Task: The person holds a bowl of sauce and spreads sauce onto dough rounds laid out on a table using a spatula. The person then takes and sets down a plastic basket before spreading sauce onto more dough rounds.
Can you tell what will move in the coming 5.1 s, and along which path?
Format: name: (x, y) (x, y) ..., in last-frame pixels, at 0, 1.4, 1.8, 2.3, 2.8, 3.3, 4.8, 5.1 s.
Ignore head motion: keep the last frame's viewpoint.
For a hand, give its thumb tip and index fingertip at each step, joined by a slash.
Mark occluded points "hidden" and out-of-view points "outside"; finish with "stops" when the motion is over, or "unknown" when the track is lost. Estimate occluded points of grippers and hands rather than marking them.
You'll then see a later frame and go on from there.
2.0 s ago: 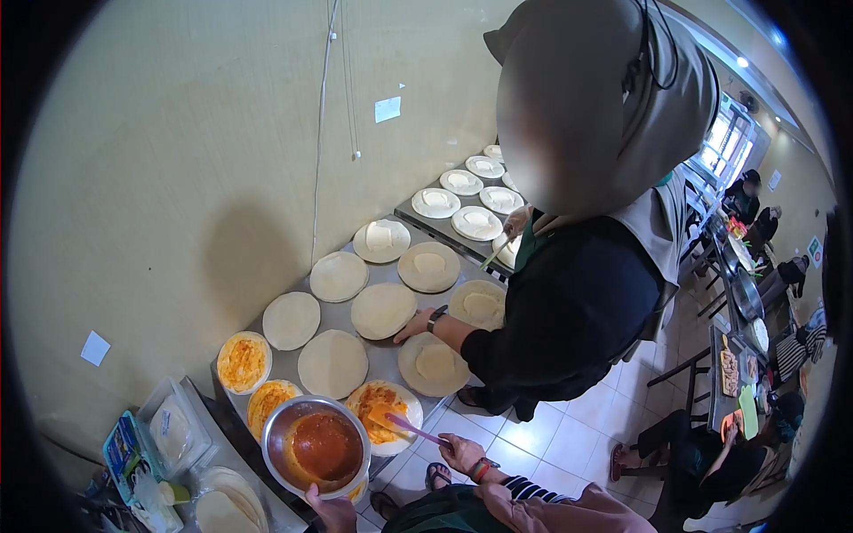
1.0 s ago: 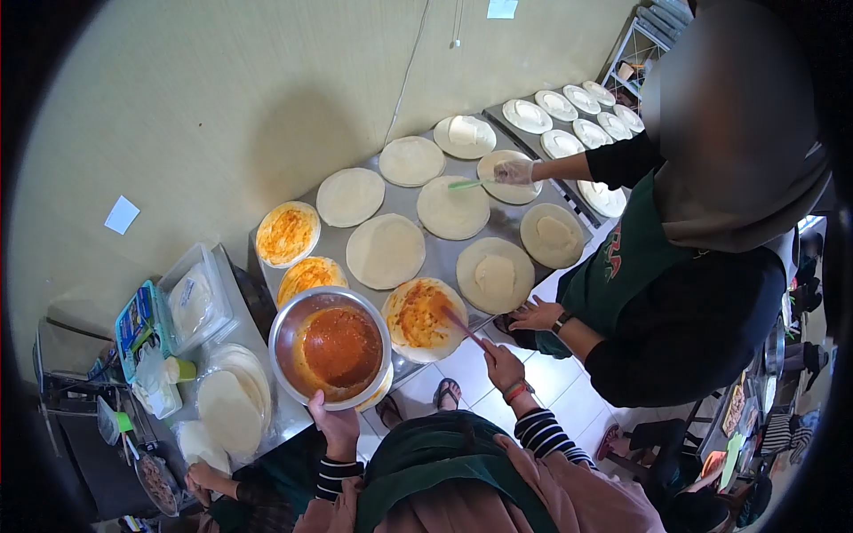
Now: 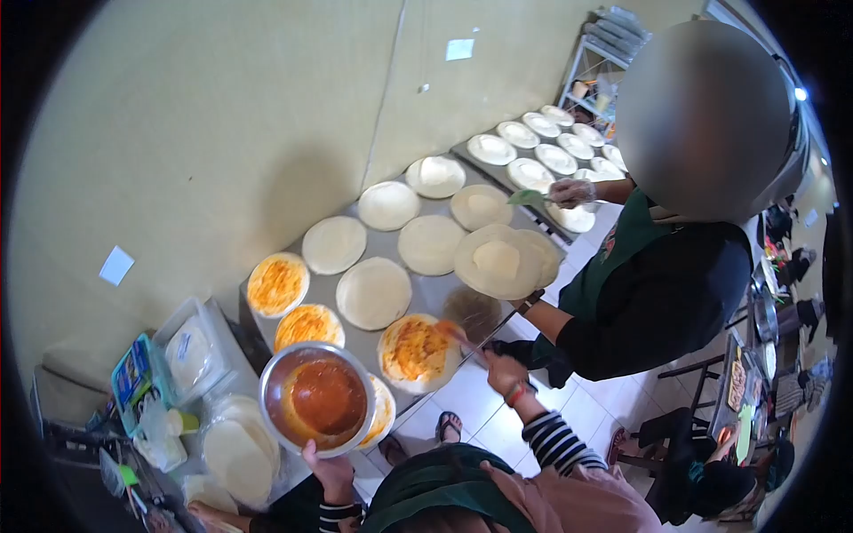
steel bowl of sauce: (317, 400) (308, 404) (319, 401) (311, 399) (300, 399) (308, 382) (322, 375) (317, 378)
pink spatula: (465, 342) (473, 405) (479, 389) (452, 368) (429, 337) (468, 384) (381, 315) (367, 315)
left hand: (308, 442)/(311, 416) (290, 445)/(296, 420) (297, 442)/(307, 417) (293, 439)/(300, 414) (286, 440)/(291, 417) (293, 420)/(300, 401) (343, 408)/(328, 405) (340, 411)/(319, 413)
right hand: (490, 365)/(485, 357) (488, 438)/(486, 423) (484, 426)/(487, 410) (477, 410)/(475, 393) (455, 355)/(451, 348) (479, 424)/(479, 410) (420, 325)/(409, 313) (405, 321)/(394, 308)

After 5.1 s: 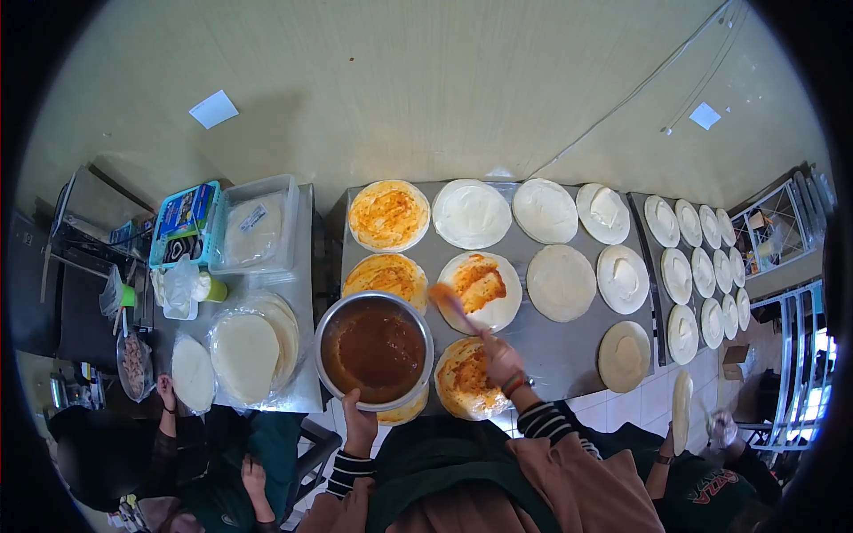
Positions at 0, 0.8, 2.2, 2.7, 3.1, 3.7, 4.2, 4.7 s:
steel bowl of sauce: (375, 350) (361, 346) hidden (366, 339) (361, 335) (393, 314) (430, 358) (399, 401)
pink spatula: (461, 313) (473, 342) (538, 327) (499, 305) (507, 297) (505, 356) (443, 415) (433, 448)
left hand: (375, 397)/(354, 383) (345, 391)/(348, 373) unknown
right hand: (491, 345)/(491, 326) (501, 363)/(498, 349) (540, 364)/(540, 346) (519, 341)/(518, 323) (522, 329)/(521, 311) (517, 391)/(519, 376) (467, 445)/(463, 420) (795, 355)/(794, 346)

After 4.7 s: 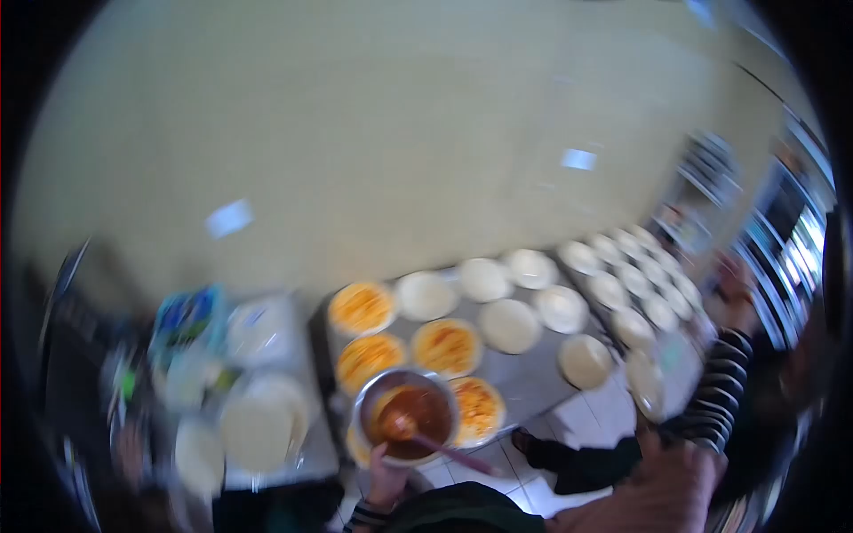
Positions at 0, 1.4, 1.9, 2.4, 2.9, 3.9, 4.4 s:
steel bowl of sauce: (405, 417) outside (719, 478) (745, 377) (743, 323) (737, 289) hidden
pink spatula: (444, 450) outside (719, 497) (748, 394) (748, 334) (742, 289) hidden
left hand: (387, 450)/(397, 434) outside (714, 480)/(709, 480) (742, 380)/(737, 380) (744, 328)/(739, 327) (740, 298)/(739, 298) unknown
right hand: (699, 249)/(696, 247) outside (755, 506)/(755, 503) (756, 468)/(755, 469) (777, 322)/(777, 319) (759, 234)/(760, 231) unknown

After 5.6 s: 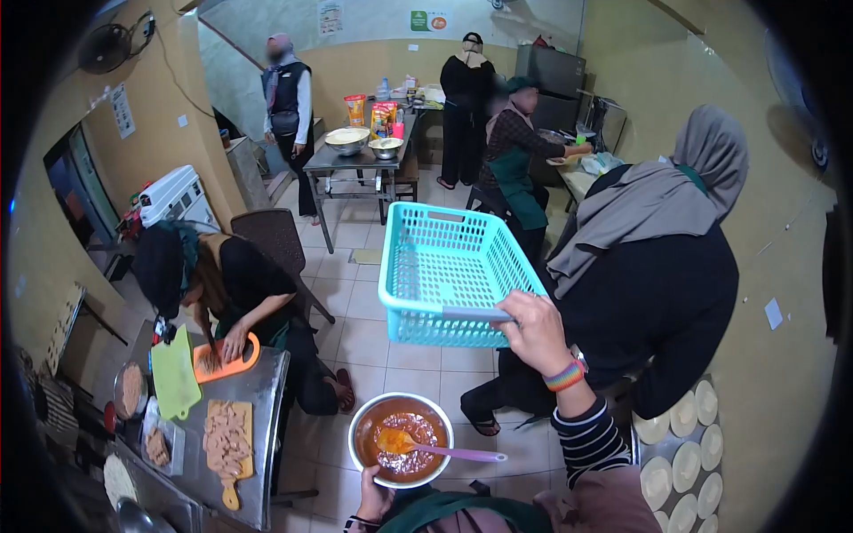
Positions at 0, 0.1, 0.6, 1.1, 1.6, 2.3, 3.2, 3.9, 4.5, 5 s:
steel bowl of sauce: (401, 441) (392, 410) (397, 295) (444, 217) (488, 187) (563, 196) (596, 179) (617, 198) (615, 213) (609, 206)
pink spatula: (440, 450) (429, 423) (424, 313) (460, 229) (494, 200) (565, 206) (597, 178) (613, 201) (633, 254) (636, 261)
turquoise perforated plastic basket: (456, 276) (454, 248) (491, 180) (521, 154) (534, 154) (579, 157) (545, 110) stops
left hand: (374, 464)/(385, 453) (365, 432)/(377, 423) (370, 305)/(380, 307) (423, 217)/(433, 223) (470, 181)/(477, 191) (548, 182)/(549, 198) (584, 172)/(587, 179) (606, 188)/(610, 197) (603, 202)/(604, 210) (598, 195)/(599, 202)
right hand: (506, 322)/(505, 315) (491, 289)/(493, 282) (496, 200)/(501, 195) (522, 166)/(525, 163) (540, 160)/(543, 157) (579, 150)/(578, 146) (596, 179)/(603, 185) (605, 203)/(607, 205) (631, 259)/(635, 260) (635, 268)/(638, 267)

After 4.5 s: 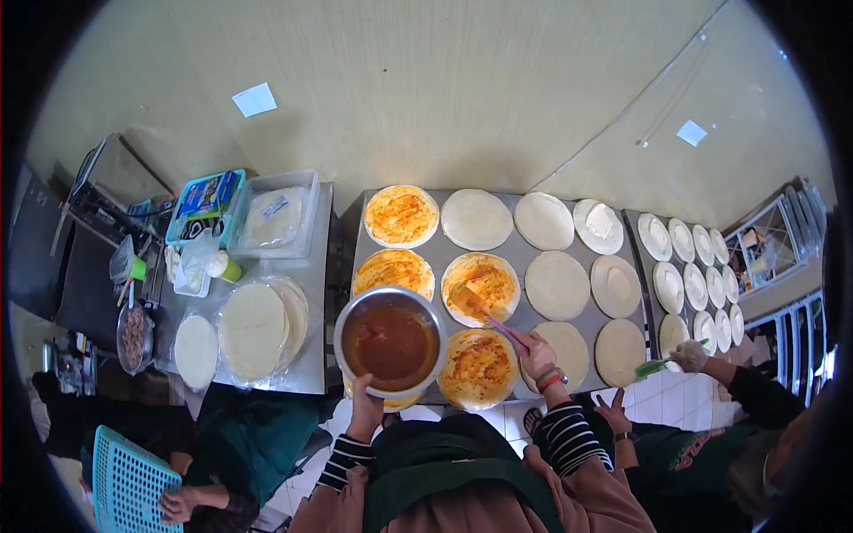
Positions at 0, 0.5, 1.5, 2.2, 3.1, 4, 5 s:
steel bowl of sauce: (391, 341) (374, 357) (386, 353) (381, 353) (381, 370) (433, 357) (432, 293)
pink spatula: (493, 322) (511, 323) (502, 276) (492, 403) (482, 381) (474, 373) (508, 230)
left hand: (366, 376)/(375, 363) (356, 395)/(358, 378) (366, 390)/(368, 372) (354, 381)/(361, 368) (350, 400)/(361, 381) (403, 381)/(405, 359) (413, 329)/(415, 321)
right hand: (521, 345)/(518, 333) (544, 347)/(538, 335) (525, 310)/(525, 303) (520, 436)/(522, 427) (505, 418)/(507, 407) (499, 415)/(505, 403) (521, 255)/(513, 259)

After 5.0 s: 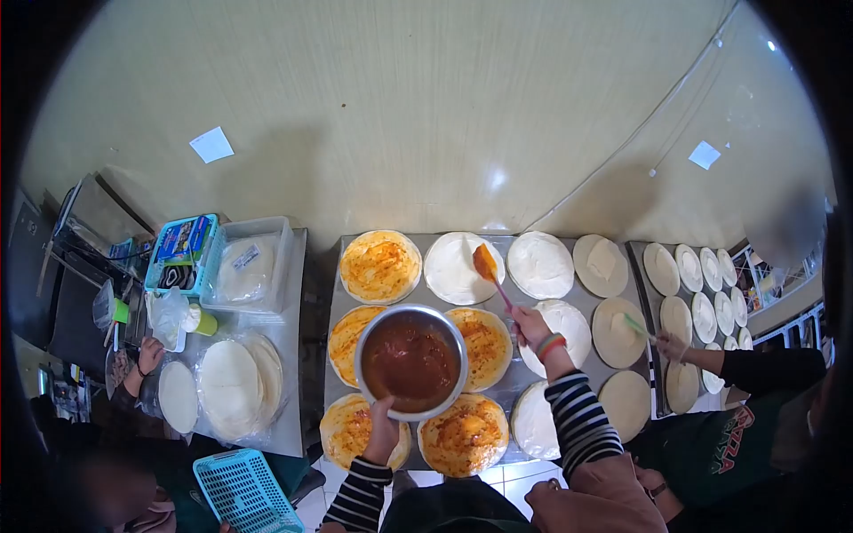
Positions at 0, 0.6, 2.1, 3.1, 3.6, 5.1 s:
steel bowl of sauce: (411, 361) (376, 393) (369, 388) (364, 374) (368, 373) (355, 373)
pink spatula: (497, 284) (447, 287) (476, 277) (501, 270) (468, 257) (521, 300)
left hand: (389, 402)/(393, 391) (355, 434)/(358, 416) (343, 429)/(355, 411) (341, 416)/(345, 394) (343, 414)/(345, 393) (334, 415)/(341, 394)
right hand: (512, 312)/(504, 317) (477, 312)/(477, 300) (498, 309)/(496, 298) (515, 310)/(511, 291) (498, 280)/(497, 271) (536, 336)/(534, 321)

